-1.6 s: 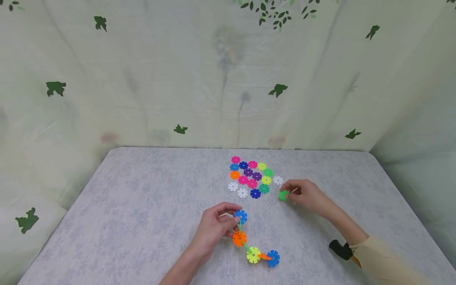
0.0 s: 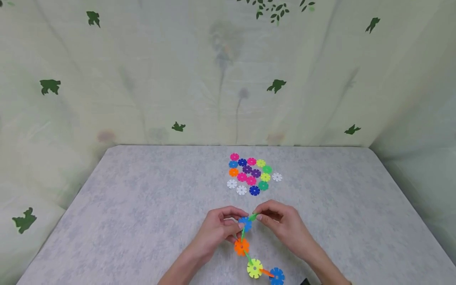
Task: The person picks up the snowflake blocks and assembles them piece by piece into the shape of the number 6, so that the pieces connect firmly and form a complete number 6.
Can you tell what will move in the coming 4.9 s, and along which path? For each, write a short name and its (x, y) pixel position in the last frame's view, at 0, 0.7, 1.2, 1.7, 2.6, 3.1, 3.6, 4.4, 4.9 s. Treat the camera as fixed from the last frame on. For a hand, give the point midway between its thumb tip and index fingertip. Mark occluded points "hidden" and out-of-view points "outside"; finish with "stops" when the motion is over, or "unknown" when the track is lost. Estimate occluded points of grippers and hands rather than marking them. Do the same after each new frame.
dark blue snowflake block: (254, 190) (254, 190) (254, 190) (254, 190) (258, 193) (264, 200) (262, 209) (259, 213) (256, 213)
right hand: (248, 215) (247, 211) (254, 193) (247, 192) (250, 194) (258, 198) (254, 207) (251, 212) (247, 211)

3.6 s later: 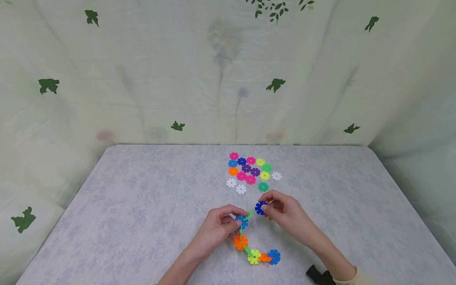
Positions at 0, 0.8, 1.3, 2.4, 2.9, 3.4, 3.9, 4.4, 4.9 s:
multicolored snowflake block chain: (241, 242) (245, 248) (242, 246) (242, 254) (244, 256) (247, 258) stops
light green snowflake block: (249, 215) (250, 220) (248, 220) (239, 228) stops
dark blue snowflake block: (261, 208) (258, 212) (255, 212) (244, 218) (241, 218) stops
green snowflake block: (264, 187) (264, 187) (264, 187) (264, 187) (263, 186) (264, 188) (264, 192) (262, 203) (254, 211)
right hand: (254, 206) (250, 211) (246, 210) (257, 199) (259, 186) (258, 189) (258, 190) (257, 201) (250, 208)

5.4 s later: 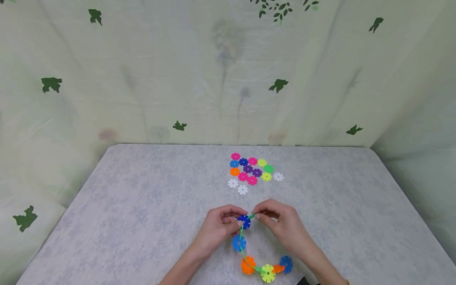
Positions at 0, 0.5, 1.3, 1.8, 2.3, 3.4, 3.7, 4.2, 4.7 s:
white snowflake block: (279, 177) (279, 177) (279, 177) (277, 176) (279, 178) (276, 196) (270, 203) (258, 208) (257, 212)
right hand: (248, 214) (247, 217) (270, 187) (271, 176) (271, 179) (270, 194) (262, 201) (251, 205) (249, 208)

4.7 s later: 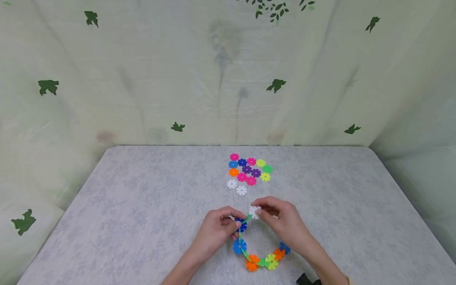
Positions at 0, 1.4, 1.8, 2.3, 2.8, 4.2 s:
multicolored snowflake block chain: (252, 263) (251, 265) (250, 263) (250, 264) (258, 265) (265, 264)
light green snowflake block: (239, 237) (238, 238) (237, 236) (238, 237) (240, 242) (240, 249)
dark blue snowflake block: (241, 226) (240, 228) (239, 226) (240, 226) (239, 232) (235, 239)
green snowflake block: (248, 219) (248, 222) (247, 221) (248, 221) (245, 224) (238, 229)
white snowflake block: (255, 212) (255, 215) (254, 214) (253, 214) (250, 215) (240, 218)
right hand: (248, 208) (247, 213) (247, 212) (246, 213) (242, 209) (235, 189)

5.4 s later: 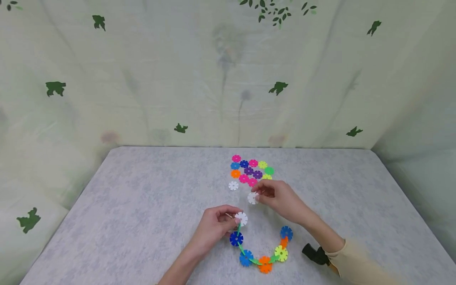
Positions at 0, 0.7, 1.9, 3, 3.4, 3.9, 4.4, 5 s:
multicolored snowflake block chain: (265, 265) (267, 266) (261, 276) (265, 263) (267, 262) (265, 264) stops
white snowflake block: (253, 198) (252, 209) (246, 218) (242, 214) (243, 215) (243, 215) (246, 217) (247, 219)
pink snowflake block: (253, 182) (253, 182) (253, 182) (253, 182) (253, 184) (257, 190) (262, 206) (258, 213)
right hand: (246, 197) (248, 209) (242, 216) (248, 181) (246, 185) (250, 188) (255, 202) (250, 209)

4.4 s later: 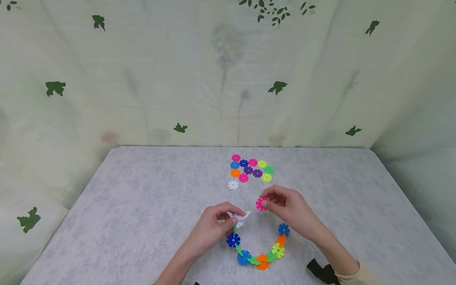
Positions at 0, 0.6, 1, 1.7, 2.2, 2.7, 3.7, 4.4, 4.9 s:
multicolored snowflake block chain: (263, 262) (262, 263) (262, 265) (269, 267) (269, 265) (267, 263) (270, 264) (270, 265) (275, 265)
light green snowflake block: (239, 249) (239, 250) (240, 252) (242, 259) (241, 262) (241, 264) (243, 265) (243, 265) (249, 268)
dark blue snowflake block: (233, 240) (234, 241) (234, 242) (236, 250) (233, 254) (232, 257) (234, 257) (234, 258) (239, 261)
green snowflake block: (234, 230) (236, 231) (237, 232) (236, 240) (231, 244) (230, 247) (231, 247) (231, 247) (236, 249)
white snowflake block: (237, 222) (239, 223) (240, 224) (239, 231) (231, 233) (228, 235) (229, 236) (229, 236) (234, 239)
white snowflake block: (245, 215) (246, 218) (247, 220) (243, 222) (237, 226) (234, 226) (236, 227) (236, 227) (239, 229)
pink snowflake block: (261, 204) (257, 211) (256, 213) (250, 215) (242, 216) (238, 217) (240, 219) stops
white snowflake block: (233, 184) (233, 184) (233, 184) (233, 184) (233, 184) (233, 184) (248, 196) (251, 211) (250, 217)
right hand: (255, 201) (250, 208) (248, 210) (243, 213) (243, 201) (230, 183) (242, 196) (247, 213) (244, 218)

